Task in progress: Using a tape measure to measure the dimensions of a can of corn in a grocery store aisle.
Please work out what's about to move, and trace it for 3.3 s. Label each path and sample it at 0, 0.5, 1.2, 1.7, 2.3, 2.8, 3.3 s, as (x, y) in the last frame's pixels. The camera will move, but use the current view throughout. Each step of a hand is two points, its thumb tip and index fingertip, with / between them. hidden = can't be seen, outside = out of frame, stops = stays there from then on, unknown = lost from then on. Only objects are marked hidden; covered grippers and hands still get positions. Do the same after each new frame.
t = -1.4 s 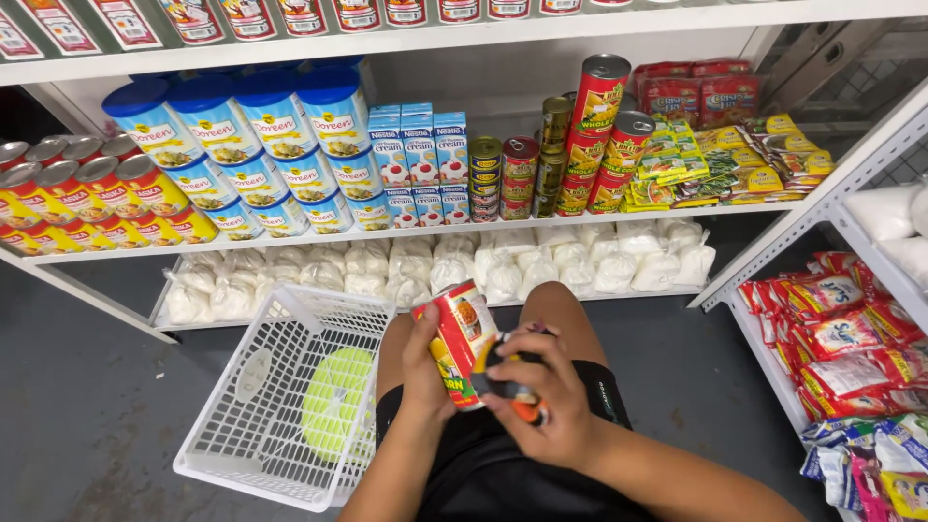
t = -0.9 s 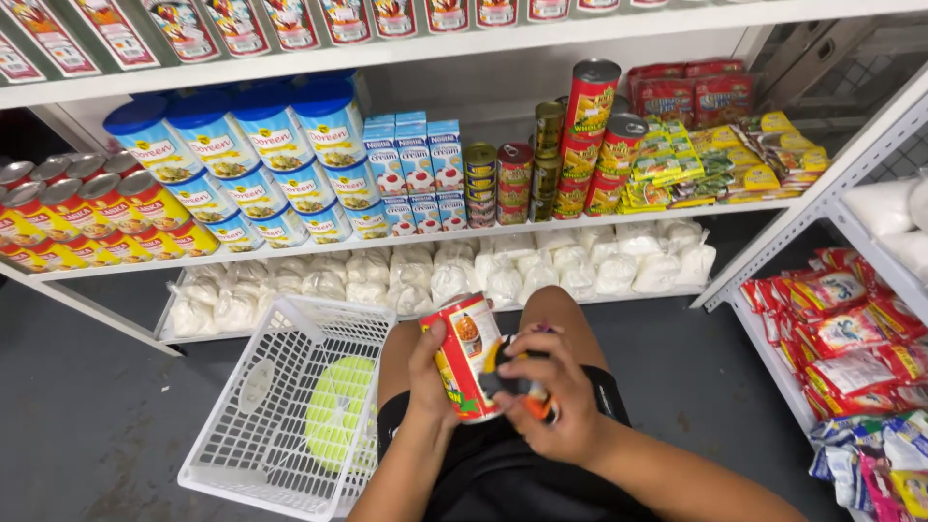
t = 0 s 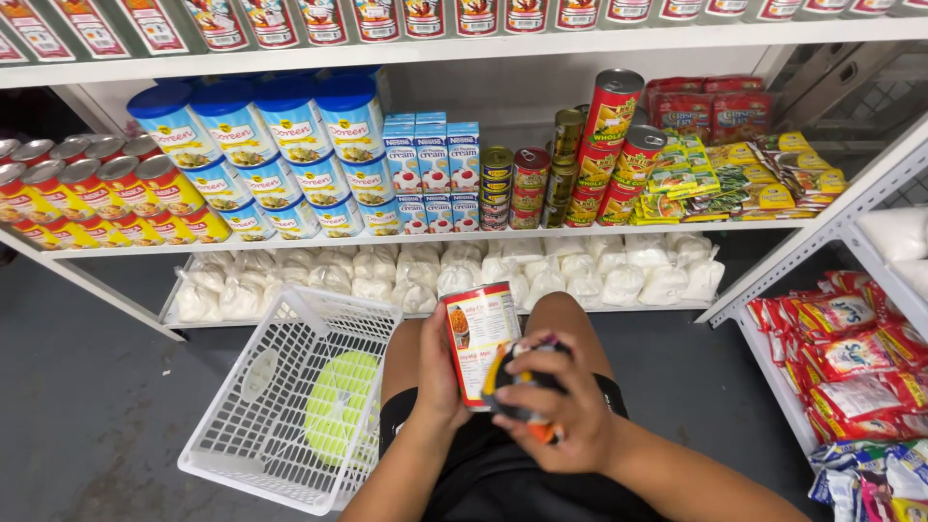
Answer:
red and yellow can of corn: (484, 345) (479, 341) (506, 354) (473, 314) (491, 318) (496, 318) (496, 324)
black and orange tape measure: (528, 384) (522, 366) (520, 313) (541, 360) (524, 341) (515, 356) (522, 373)
left hand: (440, 306)/(487, 302) (425, 318)/(498, 305) (485, 310)/(523, 305) (424, 286)/(482, 271) (445, 295)/(501, 291) (452, 295)/(508, 296) (458, 296)/(512, 299)
right hand: (504, 412)/(511, 388) (504, 393)/(507, 370) (504, 319)/(513, 288) (518, 387)/(510, 376) (499, 382)/(484, 355) (496, 397)/(477, 370) (507, 411)/(487, 391)

